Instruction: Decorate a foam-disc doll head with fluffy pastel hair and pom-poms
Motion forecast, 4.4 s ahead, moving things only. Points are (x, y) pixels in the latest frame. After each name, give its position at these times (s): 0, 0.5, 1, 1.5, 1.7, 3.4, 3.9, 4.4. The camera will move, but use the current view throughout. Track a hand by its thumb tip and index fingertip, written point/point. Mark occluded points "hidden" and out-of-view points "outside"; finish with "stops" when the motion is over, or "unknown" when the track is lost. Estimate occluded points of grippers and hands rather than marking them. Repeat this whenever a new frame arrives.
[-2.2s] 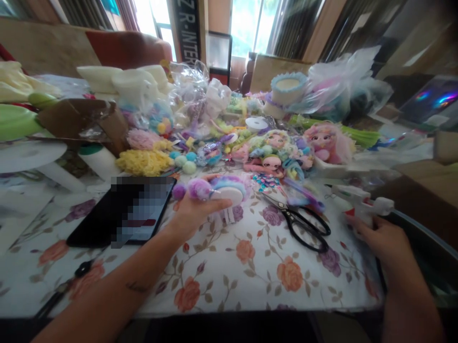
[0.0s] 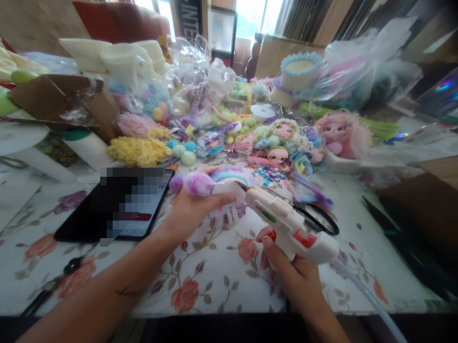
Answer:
white foam-disc doll head with fluffy pastel hair: (228, 191) (228, 191) (228, 190) (227, 185) (227, 185) (228, 189) (239, 213) (239, 215)
white hot glue gun: (290, 225) (290, 225) (288, 225) (287, 224) (287, 224) hidden hidden (381, 208)
purple pom-pom: (176, 184) (176, 184) (176, 184) (176, 184) (176, 184) (176, 184) (176, 184) (204, 108)
left hand: (239, 193)/(227, 170) (239, 193)/(227, 171) (237, 192)/(225, 173) (236, 189)/(225, 171) (237, 189)/(225, 170) (230, 186)/(227, 187) (244, 211)/(244, 195) (244, 212)/(243, 198)

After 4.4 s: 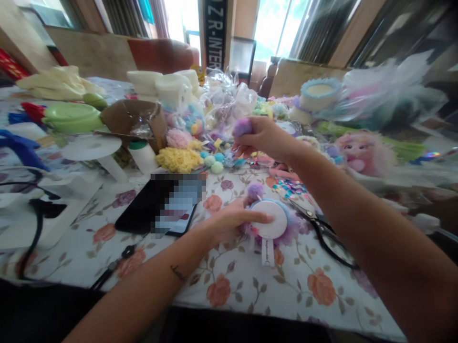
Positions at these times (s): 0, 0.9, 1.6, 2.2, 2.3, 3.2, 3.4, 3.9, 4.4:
white foam-disc doll head with fluffy pastel hair: (269, 220) (264, 202) (265, 216) (265, 218) stops
purple pom-pom: (243, 128) (348, 181) (326, 190) (304, 202) (302, 203) (295, 204) stops
left hand: (277, 218)/(272, 206) (268, 197)/(264, 193) (279, 224)/(271, 199) (279, 230)/(274, 201) (280, 230)/(275, 200) (281, 224)/(269, 199) (284, 222)/(271, 201) (282, 215)/(274, 200) (278, 212)/(274, 199)
right hand: (235, 141)/(233, 141) (329, 178)/(325, 184) (310, 192)/(305, 187) (290, 205)/(286, 203) (287, 207)/(284, 202) (280, 206)/(284, 203) stops

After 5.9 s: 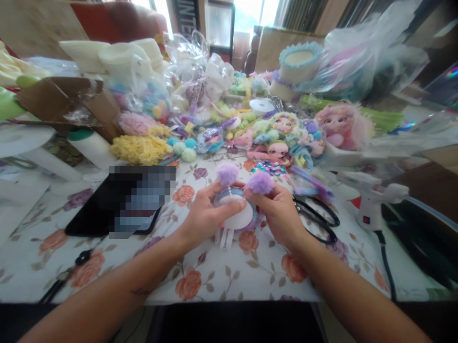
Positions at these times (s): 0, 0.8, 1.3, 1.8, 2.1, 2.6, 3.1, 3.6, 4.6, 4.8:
white foam-disc doll head with fluffy pastel hair: (235, 210) (230, 204) (252, 200) (257, 198) (253, 200) (253, 196) (254, 199) stops
purple pom-pom: (260, 184) (256, 191) (279, 189) (280, 185) (277, 188) (279, 188) (280, 192) (278, 193) (279, 186) (279, 187)
left hand: (248, 200)/(245, 188) (241, 192)/(234, 177) (263, 187)/(257, 177) (265, 185)/(258, 184) (261, 188)/(253, 181) (261, 189)/(250, 175) (261, 190)/(249, 170) (260, 189)/(247, 168) (262, 186)/(249, 176) (263, 190)/(249, 176)
right hand: (243, 191)/(244, 190) (238, 198)/(241, 186) (259, 197)/(263, 178) (264, 195)/(268, 175) (261, 198)/(266, 176) (260, 200)/(264, 178) (258, 203)/(262, 187) (256, 203)/(260, 189) (260, 193)/(264, 192) (259, 195)/(263, 193)

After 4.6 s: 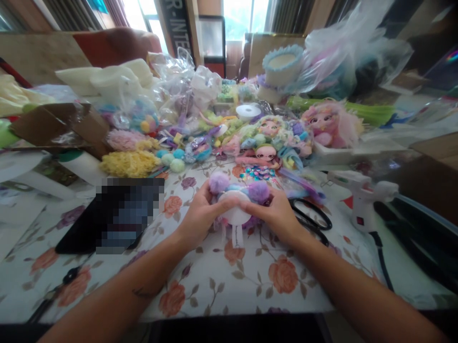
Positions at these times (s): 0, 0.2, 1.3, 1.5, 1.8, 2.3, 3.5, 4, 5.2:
left hand: (240, 195)/(230, 184) (241, 198)/(229, 184) (240, 197)/(230, 183) (238, 198)/(229, 176) (237, 199)/(228, 174) (241, 197)/(231, 179) (242, 204)/(231, 174) (237, 204)/(228, 172) (238, 201)/(229, 175)
right hand: (238, 201)/(246, 200) (237, 204)/(245, 200) (238, 203)/(245, 197) (237, 208)/(245, 200) (235, 209)/(243, 201) (237, 205)/(243, 201) (237, 206)/(242, 197) (236, 213)/(242, 199) (236, 211)/(241, 198)

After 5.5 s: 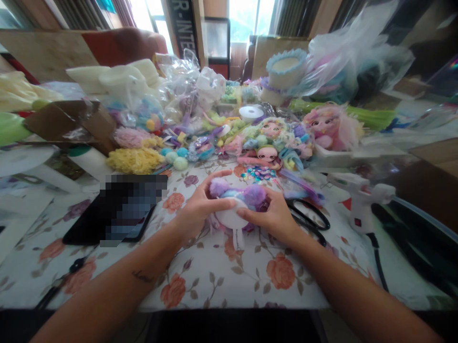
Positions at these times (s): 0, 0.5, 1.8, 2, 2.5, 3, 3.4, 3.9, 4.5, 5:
white foam-disc doll head with fluffy pastel hair: (233, 211) (234, 209) (240, 198) (244, 194) (247, 191) (249, 185) (246, 186) (243, 187) (221, 186) (207, 177)
purple pom-pom: (255, 195) (257, 192) (264, 183) (268, 180) (270, 178) (269, 176) (271, 177) (270, 178) (248, 181) (227, 162)
fluffy blue-purple strip: (303, 186) (303, 186) (303, 186) (303, 186) (303, 186) (303, 186) (303, 186) (303, 186) (303, 186) (296, 180)
left hand: (239, 201)/(230, 172) (240, 198)/(232, 173) (238, 189)/(239, 182) (235, 188)/(237, 181) (219, 184)/(218, 179) (185, 165)/(180, 163) (234, 186)/(233, 180) (212, 177)/(206, 180) (225, 186)/(223, 181) (209, 177)/(207, 169)
right hand: (236, 209)/(243, 199) (237, 204)/(243, 197) (248, 191)/(249, 184) (251, 188)/(251, 183) (255, 183)/(252, 181) (258, 178)/(253, 175) (256, 180)/(251, 174) (255, 181)/(251, 175) (248, 188)/(245, 180) (296, 181)/(301, 179)

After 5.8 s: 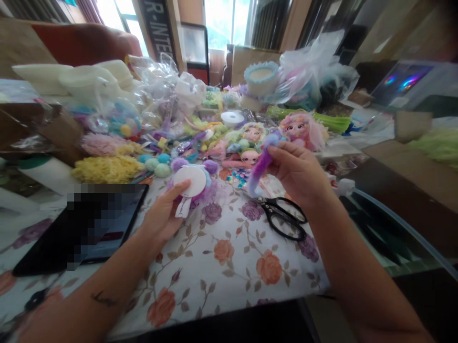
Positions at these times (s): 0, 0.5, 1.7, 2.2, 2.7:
white foam-disc doll head with fluffy pastel hair: (192, 181) hidden (181, 177) stops
purple pom-pom: (211, 167) hidden (199, 162) stops
fluffy blue-purple strip: (261, 165) (227, 191) (252, 201) stops
black-handled scissors: (276, 212) (276, 212) (274, 207) (286, 202) (281, 195)
right hand: (266, 149)/(268, 153) (253, 159)/(254, 164) (281, 213)/(275, 197) (291, 211)/(292, 200) (287, 201)/(284, 194)

